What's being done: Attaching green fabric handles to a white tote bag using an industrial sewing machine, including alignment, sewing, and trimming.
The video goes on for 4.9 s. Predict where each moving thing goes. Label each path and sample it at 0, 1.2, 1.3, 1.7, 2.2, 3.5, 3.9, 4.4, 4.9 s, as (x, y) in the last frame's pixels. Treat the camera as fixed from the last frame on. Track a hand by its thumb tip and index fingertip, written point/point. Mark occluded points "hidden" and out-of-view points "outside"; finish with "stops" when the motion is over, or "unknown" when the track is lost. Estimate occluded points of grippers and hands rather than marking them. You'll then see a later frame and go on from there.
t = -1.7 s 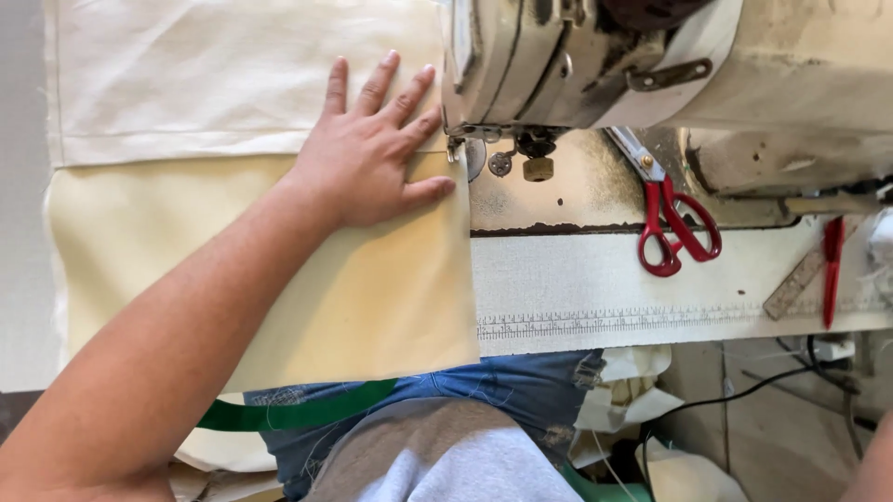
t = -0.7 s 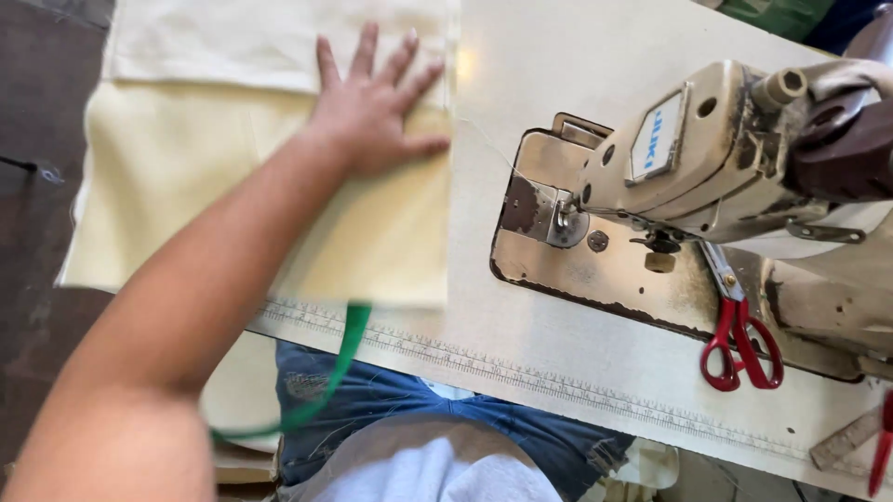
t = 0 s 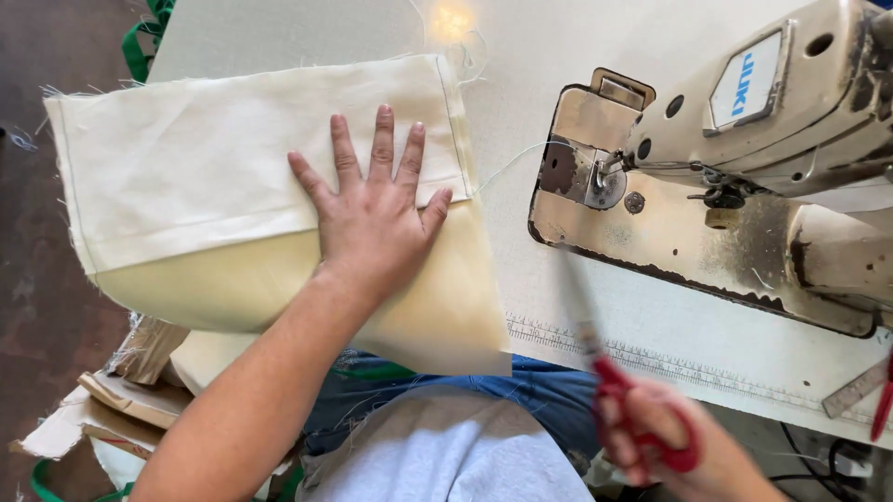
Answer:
white tote bag with green handles: (279, 223) (302, 135) (308, 139) (339, 161) (169, 310) (331, 208) (329, 210) (388, 216) (409, 228)
red-handled scissors: (614, 379) (723, 296) (731, 285) (741, 270) stops
left hand: (450, 191)/(418, 124) outside unknown
right hand: (636, 384)/(612, 416) (695, 331)/(729, 350) (719, 331)/(742, 314) (443, 308)/(403, 239) (375, 340)/(329, 314) (554, 281)/(536, 272) (462, 293)/(473, 225) (622, 244)/(648, 213) (644, 203)/(637, 205)

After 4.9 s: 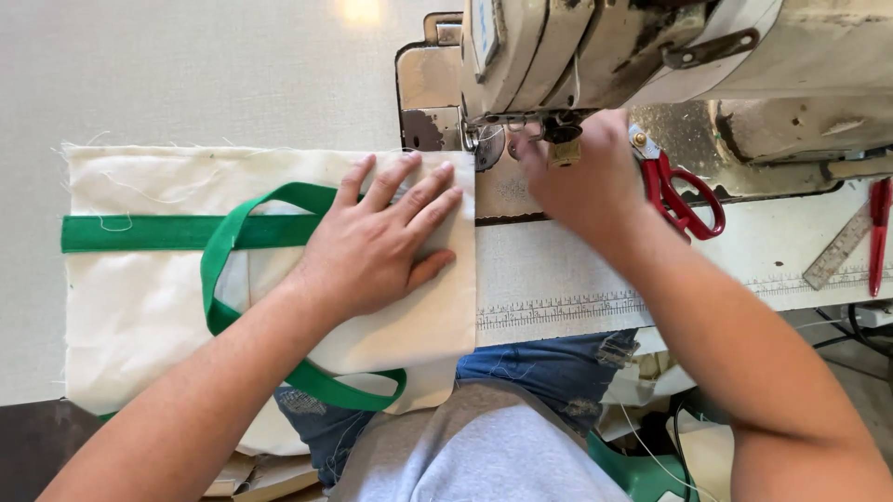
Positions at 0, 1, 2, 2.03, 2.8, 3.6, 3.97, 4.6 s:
white tote bag with green handles: (272, 279) (288, 270) (286, 262) (285, 263) (290, 276) (279, 267) (277, 275) (279, 277)
left hand: (454, 254)/(458, 185) (290, 170)/(259, 125) (437, 193)/(463, 151) (436, 191)/(462, 148) (472, 236)/(477, 192) (462, 229)/(460, 164) (471, 239)/(472, 166) (469, 230)/(474, 158)
right hand: (524, 149)/(520, 153) (464, 242)/(477, 189) (472, 224)/(512, 196) (473, 223)/(514, 193) (491, 194)/(511, 178) (477, 184)/(483, 150) (492, 127)/(512, 140) (517, 161)/(514, 135)

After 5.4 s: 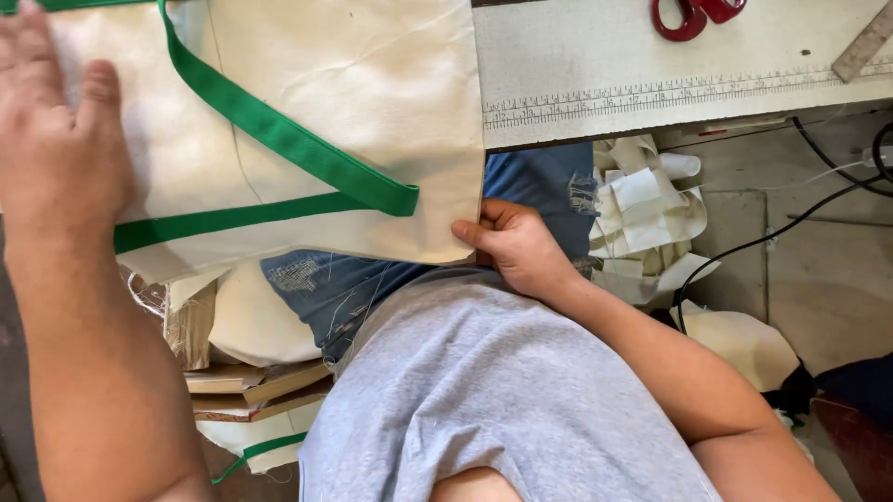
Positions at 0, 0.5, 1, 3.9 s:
white tote bag with green handles: (258, 91) (237, 84) (239, 77) outside
red-handled scissors: (694, 8) (694, 8) (694, 8) outside
left hand: (115, 70)/(40, 14) (122, 83)/(10, 19) (452, 76)/(450, 20) outside
right hand: (457, 227)/(446, 212) (460, 233)/(447, 224) (464, 231)/(458, 225) outside

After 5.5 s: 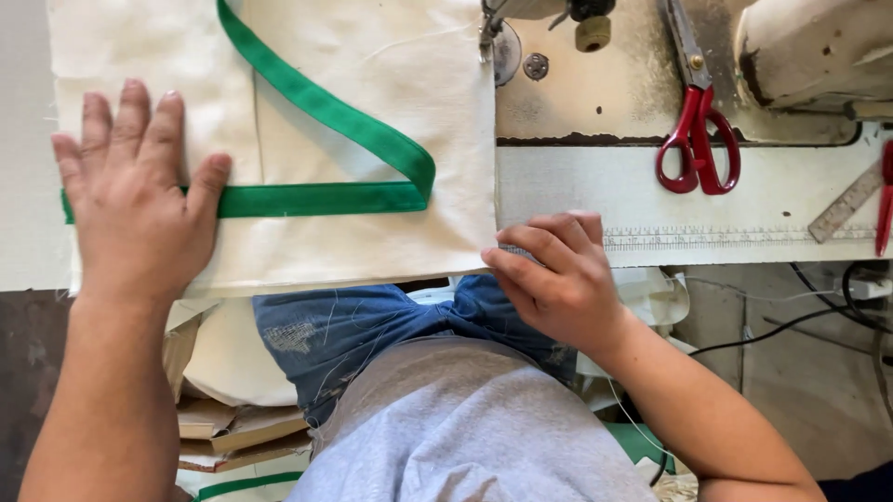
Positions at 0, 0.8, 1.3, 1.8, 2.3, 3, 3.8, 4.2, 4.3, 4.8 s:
white tote bag with green handles: (276, 91) (286, 96) (272, 89) (277, 29) (270, 40) outside outside outside outside outside
right hand: (492, 259)/(488, 255) (503, 260)/(501, 259) (482, 265)/(484, 253) (503, 211)/(477, 195) (514, 218)/(494, 194) (523, 184)/(488, 157) (701, 128)/(663, 79) unknown

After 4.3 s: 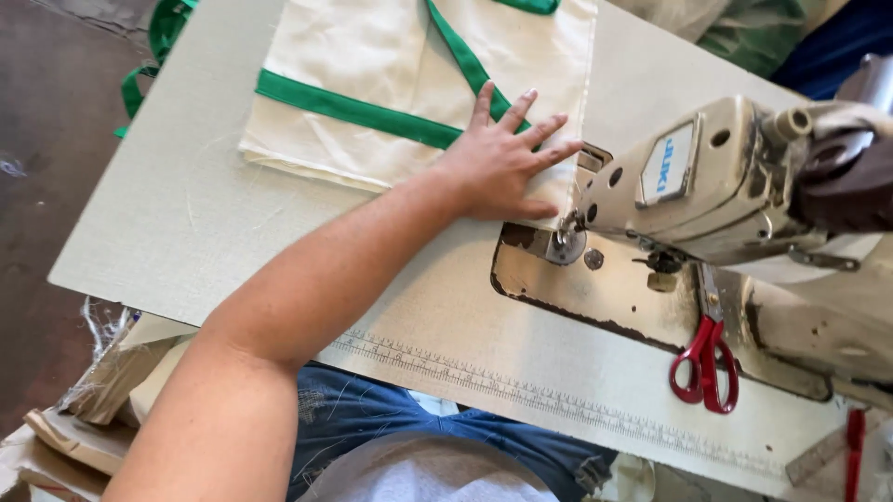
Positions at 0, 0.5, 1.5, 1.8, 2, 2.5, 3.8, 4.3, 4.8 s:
white tote bag with green handles: (426, 70) (259, 41) (208, 154) (242, 272) (293, 294) (362, 345) (433, 322) stops
red-handled scissors: (709, 335) (709, 335) (528, 394) (705, 357) (722, 311) stops
left hand: (567, 212)/(583, 139) (424, 101)/(397, 32) (315, 277)/(321, 221) (278, 182)/(269, 132) (373, 231)/(354, 154) (481, 389)/(512, 309) (543, 329)/(558, 257) (545, 327)/(559, 254) (539, 336)/(556, 265)

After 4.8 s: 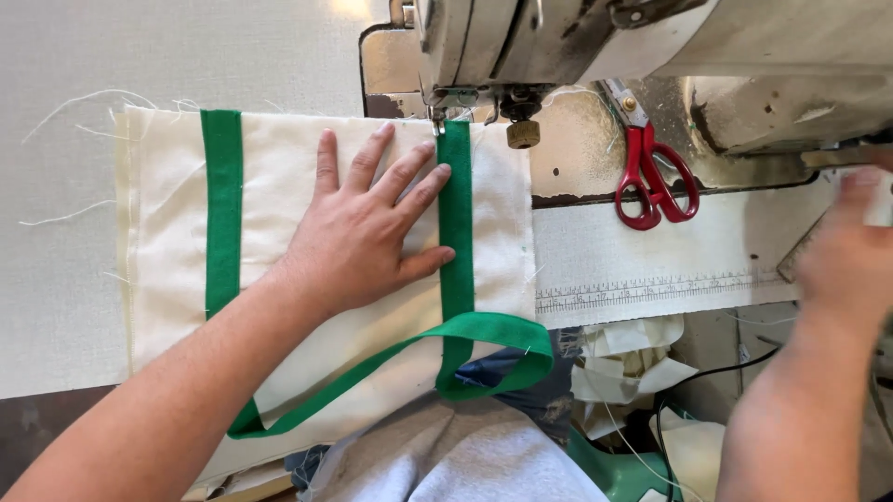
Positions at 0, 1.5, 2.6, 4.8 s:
white tote bag with green handles: (328, 286) (327, 256) (333, 173) (304, 178)
left hand: (453, 255)/(447, 168) (443, 238)/(436, 161) (442, 148)/(428, 85) (471, 148)/(398, 63)

